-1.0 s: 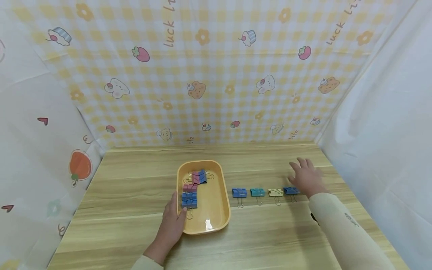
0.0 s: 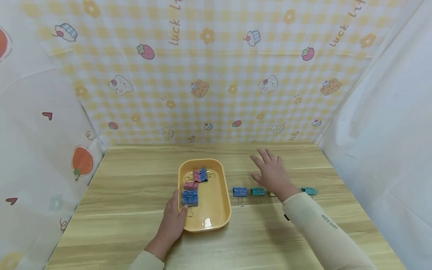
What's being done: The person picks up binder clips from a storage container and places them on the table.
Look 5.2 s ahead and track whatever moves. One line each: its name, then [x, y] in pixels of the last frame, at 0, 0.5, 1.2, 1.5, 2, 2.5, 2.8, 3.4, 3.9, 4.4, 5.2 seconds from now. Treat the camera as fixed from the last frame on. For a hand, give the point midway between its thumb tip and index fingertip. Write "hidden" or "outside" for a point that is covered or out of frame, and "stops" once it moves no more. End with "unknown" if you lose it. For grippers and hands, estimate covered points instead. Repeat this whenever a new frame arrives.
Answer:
right hand: [249, 166] [232, 174] [207, 190] [199, 199] [192, 211] [187, 213] [185, 212] [182, 210] [183, 211] [185, 211] [188, 214]

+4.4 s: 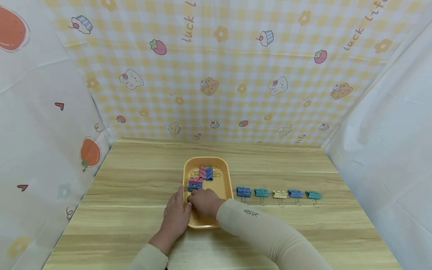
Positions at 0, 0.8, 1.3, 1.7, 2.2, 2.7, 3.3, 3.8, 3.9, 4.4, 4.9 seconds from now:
blue binder clip: hidden hidden hidden hidden [203, 206] [206, 198] [220, 190] [230, 188] [232, 189] [243, 193] [247, 200]
right hand: [189, 208] [192, 210] [195, 213] [195, 215] [198, 210] [202, 202] [215, 192] [224, 191] [226, 192] [238, 195] [243, 203]

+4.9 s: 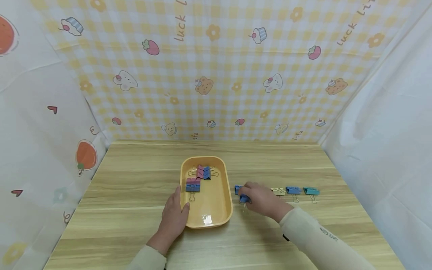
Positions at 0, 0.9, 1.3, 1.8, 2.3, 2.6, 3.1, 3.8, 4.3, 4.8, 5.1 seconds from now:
blue binder clip: [244, 199] [244, 209] [242, 212] stops
right hand: [240, 201] [240, 213] [238, 215] [238, 217] [238, 217] [238, 217] [238, 218] [237, 215] [232, 208] [224, 202] [220, 198]

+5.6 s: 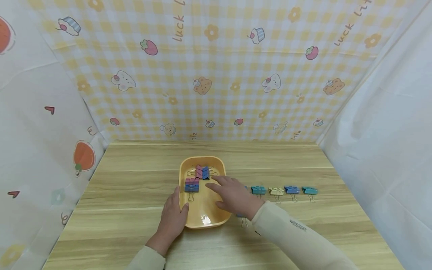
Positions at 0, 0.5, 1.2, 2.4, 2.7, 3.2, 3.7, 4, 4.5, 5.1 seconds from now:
blue binder clip: [192, 188] [192, 188] [192, 188] [188, 190] [188, 190] [187, 192] [188, 196] stops
right hand: [208, 196] [196, 194] [187, 195] [186, 198] [186, 199] [185, 200] [186, 204] [188, 205] [188, 206] [185, 201]

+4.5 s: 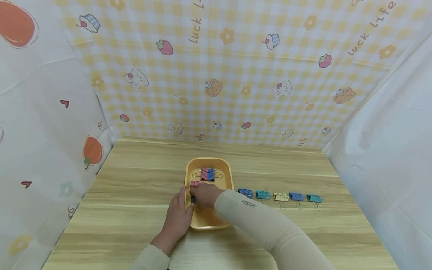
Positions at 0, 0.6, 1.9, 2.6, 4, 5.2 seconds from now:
blue binder clip: [194, 200] [192, 199] hidden [194, 201] [206, 194] [243, 189]
right hand: [194, 205] [191, 201] [189, 201] [190, 204] [200, 195] [239, 191]

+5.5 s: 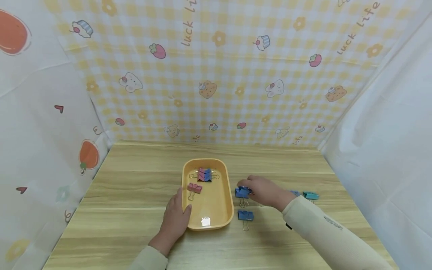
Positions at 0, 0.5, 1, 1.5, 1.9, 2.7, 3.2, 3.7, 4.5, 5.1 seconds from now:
blue binder clip: [245, 191] [253, 196] [257, 202] [260, 208] [261, 211] [264, 215] stops
right hand: [241, 192] [249, 197] [254, 202] [257, 209] [258, 212] [261, 215] [260, 215] [260, 216] [260, 214] [254, 198]

